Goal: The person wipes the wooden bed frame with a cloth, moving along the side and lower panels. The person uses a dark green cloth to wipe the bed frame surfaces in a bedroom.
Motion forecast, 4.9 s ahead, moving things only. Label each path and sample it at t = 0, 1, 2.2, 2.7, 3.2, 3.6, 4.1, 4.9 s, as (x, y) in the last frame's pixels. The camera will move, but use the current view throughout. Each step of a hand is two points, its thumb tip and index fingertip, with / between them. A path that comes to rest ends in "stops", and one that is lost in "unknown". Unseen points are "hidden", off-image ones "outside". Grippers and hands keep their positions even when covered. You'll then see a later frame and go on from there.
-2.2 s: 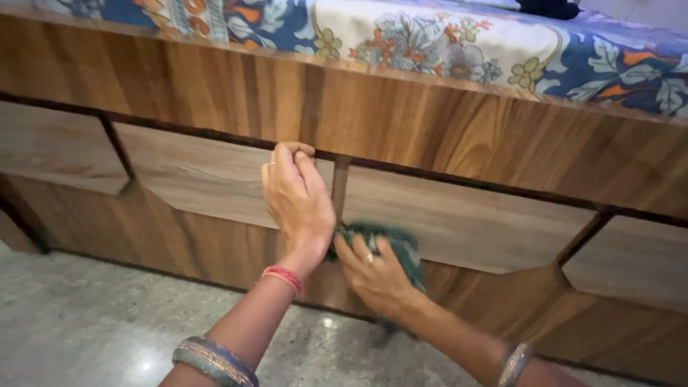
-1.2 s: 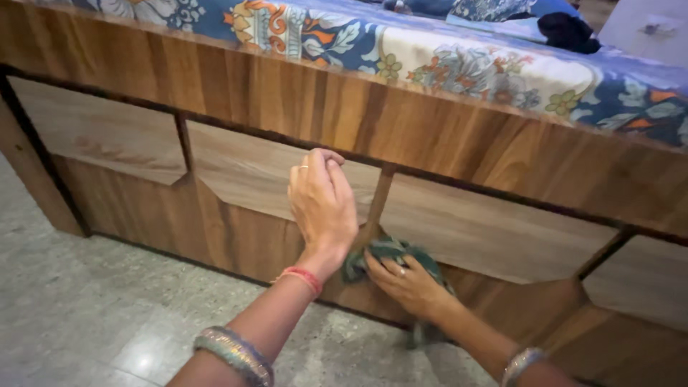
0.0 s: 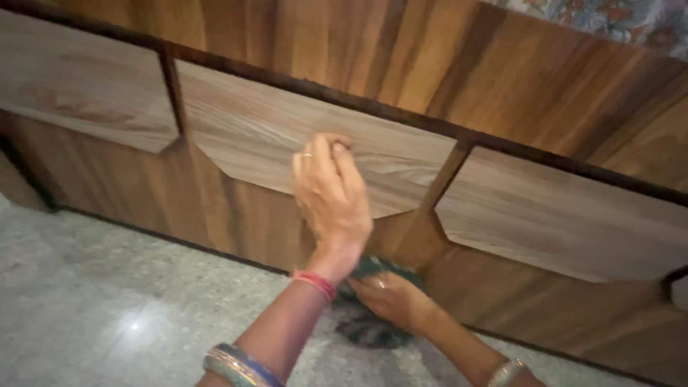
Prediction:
dark green striped cloth: (374, 301) (561, 166) (459, 196) (363, 244) (383, 266) (307, 156) (357, 184) (338, 169)
left hand: (336, 144)/(342, 145) (406, 106)/(411, 105) (161, 100)/(185, 95) (171, 94)/(188, 98) (244, 104)/(247, 112) (181, 120)/(183, 125) (158, 62)/(166, 69) (102, 41)/(121, 52)
right hand: (378, 301)/(360, 285) (516, 146)/(493, 110) (421, 183)/(396, 148) (349, 239)/(319, 220) (369, 255)/(338, 237) (287, 156)/(262, 122) (349, 155)/(328, 134) (317, 144)/(310, 108)

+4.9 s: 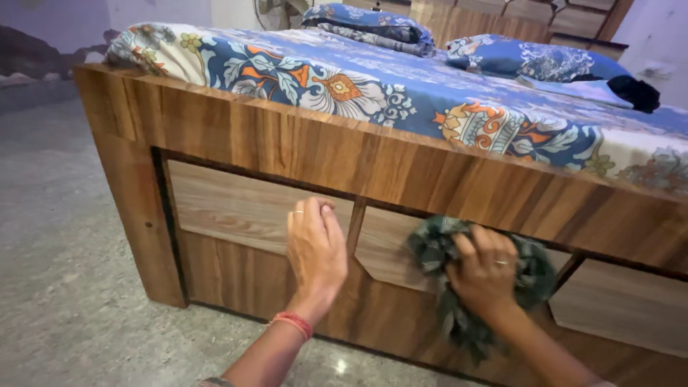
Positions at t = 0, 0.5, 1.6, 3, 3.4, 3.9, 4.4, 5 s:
dark green striped cloth: (478, 277) (453, 275) (421, 252) (423, 322) (394, 300) (353, 297) (369, 243) (355, 269)
left hand: (327, 206)/(331, 209) (313, 207)/(316, 208) (388, 253)/(388, 238) (361, 335)/(380, 313) (341, 310)/(352, 290) (282, 253)/(284, 234) (288, 248)/(290, 224) (288, 248)/(289, 222)
right hand: (450, 255)/(451, 232) (434, 258)/(439, 237) (445, 272)/(419, 256) (415, 335)/(393, 329) (378, 323)/(368, 312) (322, 313)/(314, 297) (361, 226)/(357, 211) (339, 244)/(340, 241)

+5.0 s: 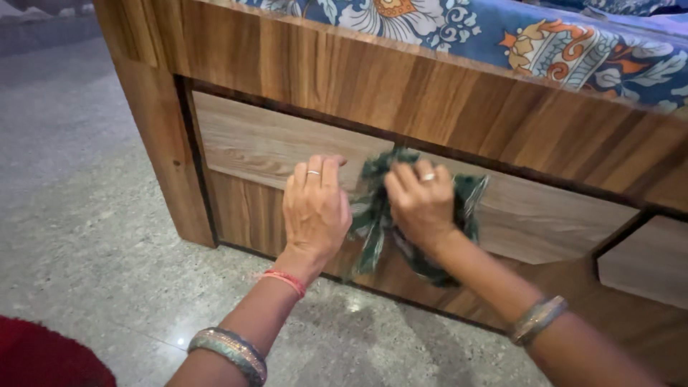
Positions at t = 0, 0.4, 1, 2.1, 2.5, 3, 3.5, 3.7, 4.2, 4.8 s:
dark green striped cloth: (409, 215) (403, 211) (335, 182) (366, 202) (290, 182) (269, 174) (264, 173) (209, 176) (289, 169) (208, 179)
left hand: (339, 188)/(343, 160) (333, 190)/(337, 161) (288, 183)/(286, 156) (274, 171)/(264, 137) (240, 147)/(231, 110) (191, 145)/(187, 119) (138, 126)/(137, 99) (134, 121)/(132, 95) (121, 124)/(122, 104) (111, 128)/(111, 108)
right hand: (392, 188)/(393, 185) (387, 182)/(388, 180) (337, 174)/(324, 153) (353, 171)/(333, 151) (276, 147)/(268, 130) (252, 136)/(243, 117) (259, 146)/(249, 128) (203, 138)/(192, 117) (284, 153)/(278, 127) (199, 159)/(189, 144)

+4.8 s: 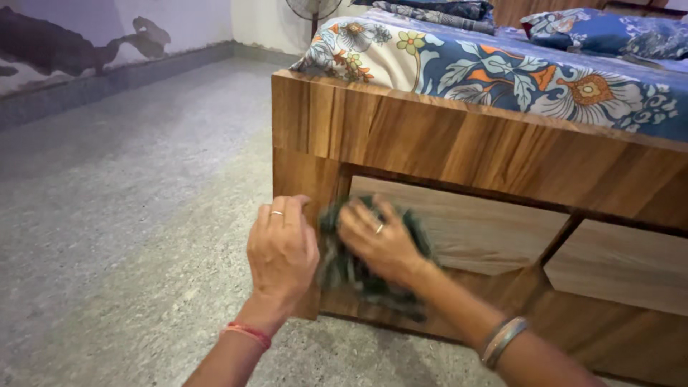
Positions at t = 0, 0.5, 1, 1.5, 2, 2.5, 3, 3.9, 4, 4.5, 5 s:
dark green striped cloth: (371, 258) (374, 284) (390, 298) (379, 293) (400, 288) (363, 277) (357, 302) (328, 292) (336, 272) (317, 275) (309, 281)
left hand: (303, 221)/(306, 199) (310, 227)/(313, 205) (345, 243)/(347, 227) (320, 251)/(324, 237) (312, 241)/(316, 229) (315, 233)/(319, 219) (304, 235)/(306, 220) (273, 219)/(276, 201) (265, 220)/(267, 203) (239, 220)/(241, 199) (229, 222)/(232, 200)
right hand: (356, 236)/(344, 220) (353, 284)/(337, 266) (376, 285)/(354, 268) (362, 283)/(356, 273) (393, 294)/(377, 281) (347, 278)/(338, 263) (342, 297)/(336, 291) (327, 234)/(319, 223) (336, 232)/(325, 219) (318, 236)/(310, 230) (311, 234)/(306, 229)

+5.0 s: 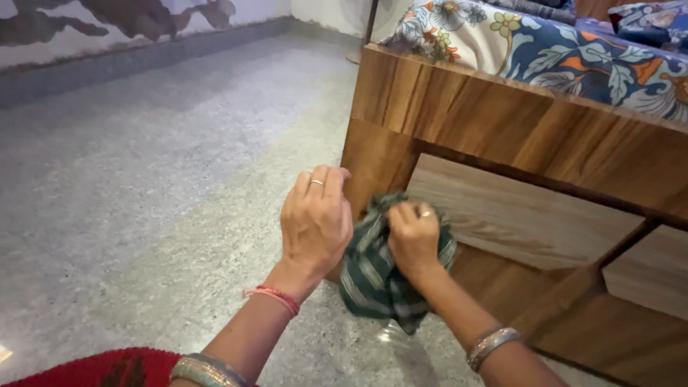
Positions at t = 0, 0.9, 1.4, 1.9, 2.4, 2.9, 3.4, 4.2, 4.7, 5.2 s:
dark green striped cloth: (389, 263) (391, 278) (387, 289) (373, 321) (380, 211) (347, 120) (408, 54) outside outside (437, 90)
left hand: (339, 194)/(346, 173) (349, 220)/(348, 201) (357, 228)/(355, 212) (356, 231)/(355, 218) (339, 180)/(326, 197) (287, 52)/(333, 50) outside/(379, 8) outside outside (376, 42)/(388, 44)
right hand: (395, 218)/(392, 211) (393, 249)/(389, 243) (384, 267)/(380, 264) (380, 301)/(371, 295) (392, 157)/(397, 136) (369, 98)/(358, 24) outside outside (431, 19)/outside (423, 91)/(429, 77)

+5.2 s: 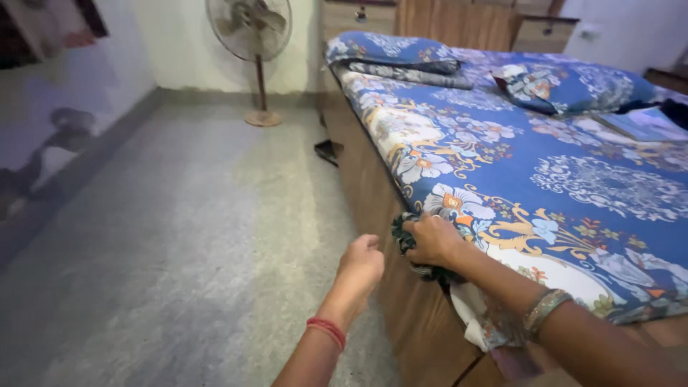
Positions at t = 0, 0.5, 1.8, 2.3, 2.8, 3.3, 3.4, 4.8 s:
dark green striped cloth: (421, 247) (428, 256) (479, 253) (485, 252) (503, 288) (488, 348) (501, 336) outside
left hand: (374, 260)/(376, 240) (344, 238)/(350, 224) (473, 239)/(470, 239) (490, 239)/(498, 222) (487, 254)/(507, 231) (462, 247)/(483, 223) (457, 248)/(479, 224) (484, 303)/(508, 262)
right hand: (412, 254)/(408, 231) (418, 264)/(418, 242) (461, 275)/(470, 258) (473, 256)/(481, 237) (491, 300)/(494, 278) (475, 346)/(479, 332) (480, 345)/(484, 330) outside

